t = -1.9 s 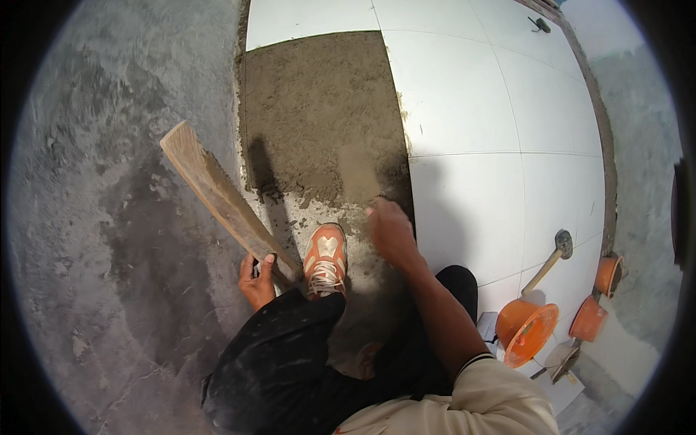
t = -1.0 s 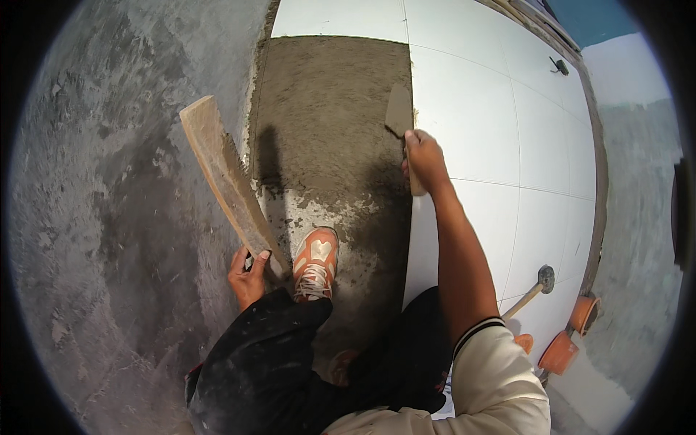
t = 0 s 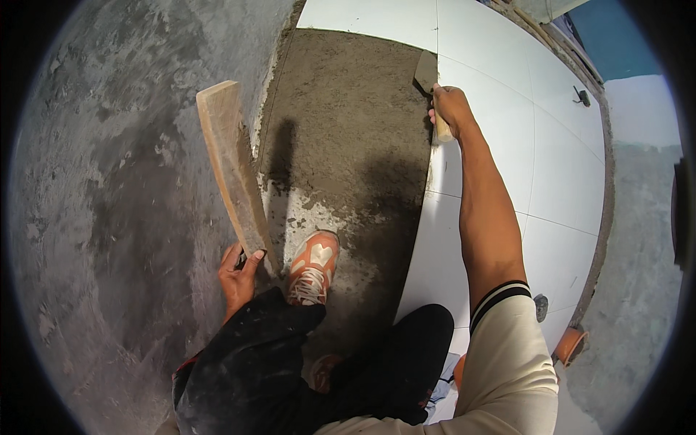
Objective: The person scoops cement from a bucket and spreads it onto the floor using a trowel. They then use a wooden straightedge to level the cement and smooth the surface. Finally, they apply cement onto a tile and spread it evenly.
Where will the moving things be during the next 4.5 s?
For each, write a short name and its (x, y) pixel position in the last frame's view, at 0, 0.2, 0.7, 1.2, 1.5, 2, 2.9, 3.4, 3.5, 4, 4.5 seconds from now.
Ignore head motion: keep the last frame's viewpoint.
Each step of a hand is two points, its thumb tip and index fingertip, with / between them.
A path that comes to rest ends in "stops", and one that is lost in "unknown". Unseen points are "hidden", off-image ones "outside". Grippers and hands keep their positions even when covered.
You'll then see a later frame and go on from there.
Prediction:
wooden straightedge: (236, 179) (237, 177) (240, 181) (234, 181) (235, 182) (234, 180) (239, 176) (238, 176) (242, 172) (261, 152) (262, 258)
blunt-tipped trowel with wooden handle: (431, 89) (432, 89) (417, 200) (422, 255) (415, 248) (415, 221) (427, 142) (391, 140) (404, 136) (398, 224) (384, 275)
left hand: (260, 252)/(251, 240) (260, 251)/(251, 239) (267, 248)/(257, 237) (263, 243)/(255, 231) (262, 245)/(254, 232) (260, 243)/(252, 233) (265, 245)/(256, 233) (266, 244)/(257, 232) (268, 241)/(259, 229) (273, 231)/(264, 219) (261, 326)/(251, 313)
right hand: (434, 85)/(431, 98) (435, 82)/(433, 95) (419, 207)/(419, 208) (406, 270)/(418, 266) (400, 260)/(412, 256) (405, 234)/(410, 233) (424, 146)/(429, 149) (397, 140)/(396, 143) (400, 143)/(398, 146) (396, 254)/(409, 238) (379, 297)/(394, 288)

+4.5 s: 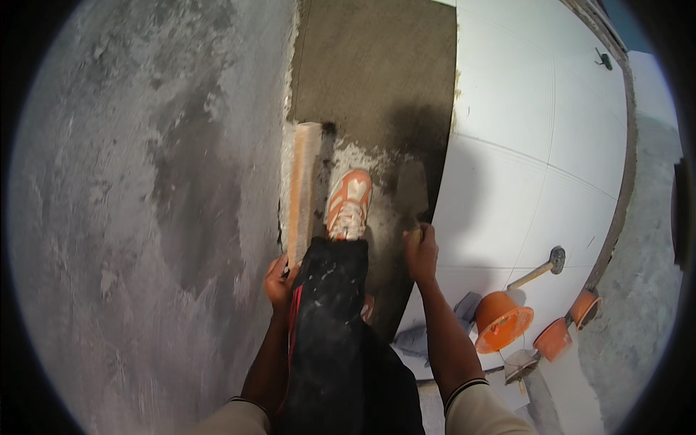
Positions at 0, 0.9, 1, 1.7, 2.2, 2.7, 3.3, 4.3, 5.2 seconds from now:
wooden straightedge: (301, 196) (314, 227) (316, 224) (325, 251) stops
blunt-tipped trowel with wooden handle: (413, 209) (415, 227) (414, 233) stops
upside-down orange bucket: (551, 339) (551, 339) (551, 339) (551, 339) (551, 339) (551, 339) (551, 339) (554, 339) (527, 344)
left hand: (300, 261)/(290, 251) (304, 280)/(294, 269) (302, 279)/(292, 270) (316, 319)/(304, 301) (327, 415)/(320, 383) (318, 420)/(327, 393) (409, 427)/(409, 385) (552, 357)/(552, 340) (533, 365)/(530, 349)
right hand: (408, 230)/(422, 223) (399, 278)/(409, 270) (391, 300)/(398, 293) (350, 429)/(342, 422) outside/(351, 423) outside outside (554, 358)/(555, 355) (516, 365)/(525, 361)

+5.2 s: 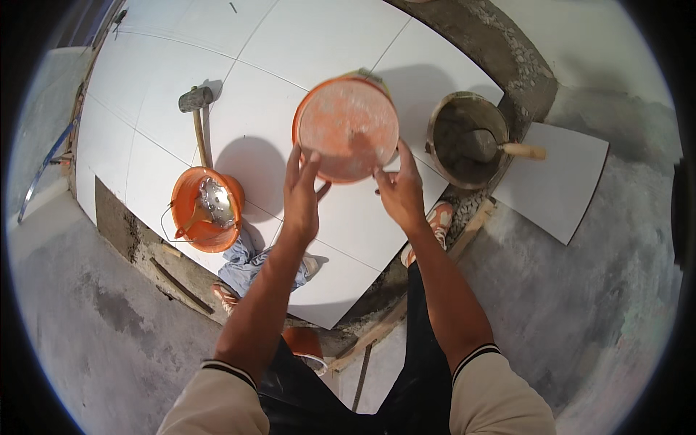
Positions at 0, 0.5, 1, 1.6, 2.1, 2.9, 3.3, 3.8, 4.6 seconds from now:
upside-down orange bucket: (346, 128) (342, 160) (342, 160) (342, 160) (342, 160) (342, 160) hidden hidden hidden
white tile with terracotta back: (552, 181) (552, 181) (557, 178) (563, 185) (548, 196) (351, 246) (334, 181) (325, 182) (335, 180)
pointed trowel with wooden handle: (498, 147) (498, 147) (498, 147) (498, 147) (498, 147) (498, 147) (498, 147) (491, 146) (480, 156)
left hand: (315, 152)/(306, 142) (278, 232)/(277, 222) (291, 304)/(288, 296) (393, 302)/(390, 279) (569, 334)/(534, 241) (279, 291)/(294, 278) (268, 209)/(273, 204) (263, 218)/(269, 215) (275, 264)/(262, 250)
right hand: (379, 164)/(398, 136) (504, 217)/(508, 212) (561, 203)/(580, 205) (574, 214)/(576, 212) (528, 338)/(550, 311) (442, 226)/(445, 219) (421, 162)/(427, 157) (505, 145)/(520, 135) (479, 170)/(494, 171)

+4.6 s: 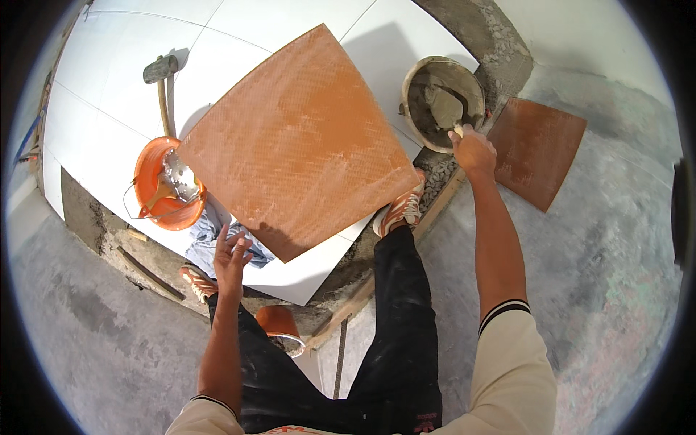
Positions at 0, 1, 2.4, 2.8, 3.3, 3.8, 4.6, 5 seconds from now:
white tile with terracotta back: (301, 146) (292, 150) (308, 149) (309, 147) (309, 146) (311, 147) (319, 137) (319, 135)
pointed trowel with wooden handle: (452, 120) (414, 155) (378, 161) (341, 142) (379, 90) (382, 105) (328, 179) (319, 187)
left hand: (242, 238)/(228, 225) (257, 223)/(232, 206) (263, 216)/(255, 200) (269, 214)/(251, 197) (267, 216)/(253, 200) (279, 228)/(263, 209) (293, 244)/(283, 225) (293, 246)/(281, 226)
right hand: (452, 133)/(466, 135) (414, 197)/(424, 190) (389, 187)/(393, 182) (362, 176)/(367, 153) (410, 100)/(413, 94) (403, 123)/(402, 122) (338, 206)/(338, 199) (339, 218)/(339, 195)

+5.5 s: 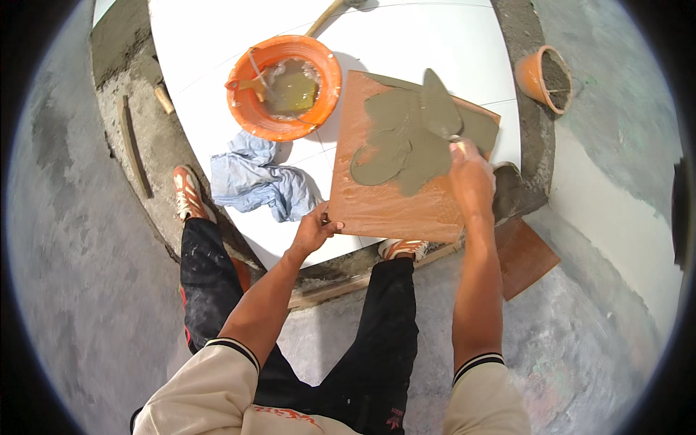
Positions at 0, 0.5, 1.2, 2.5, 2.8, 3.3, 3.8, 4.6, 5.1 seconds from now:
white tile with terracotta back: (411, 158) (407, 159) (410, 153) (410, 154) (407, 155) (410, 154) (413, 158) (396, 157) (392, 154)
pointed trowel with wooden handle: (449, 130) (498, 177) (406, 206) (395, 194) (393, 220) (385, 227) (453, 143) (479, 213) (470, 209)
left hand: (343, 225)/(336, 201) (335, 220)/(331, 195) (339, 220)/(334, 195) (301, 194)/(328, 212) (298, 197)/(327, 214) (290, 203)/(327, 213) (293, 197)/(325, 212) (318, 211)/(319, 216) (317, 211)/(317, 217)
right hand: (454, 147)/(461, 144) (501, 198)/(496, 194) (422, 229)/(425, 212) (407, 217)/(409, 201) (404, 251)/(409, 230) (404, 248)/(400, 228) (456, 168)/(466, 153) (467, 234)/(480, 226) (475, 233)/(470, 225)

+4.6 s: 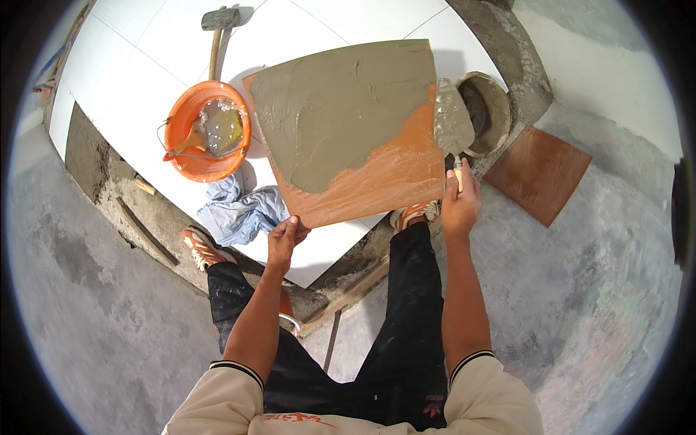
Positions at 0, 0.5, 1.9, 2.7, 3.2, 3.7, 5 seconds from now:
pointed trowel with wooden handle: (456, 145) (445, 145) (325, 209) (362, 215) (382, 239) (385, 215) (348, 216)
left hand: (295, 217)/(303, 220) (294, 217)/(301, 222) (280, 233)/(310, 218) (274, 226)/(307, 218) stops
right hand: (451, 174)/(464, 158) (462, 169)/(456, 162) (343, 229)/(340, 209) (382, 217)/(382, 207) (401, 255)/(402, 242) (395, 245)/(400, 230) (368, 243)/(368, 227)

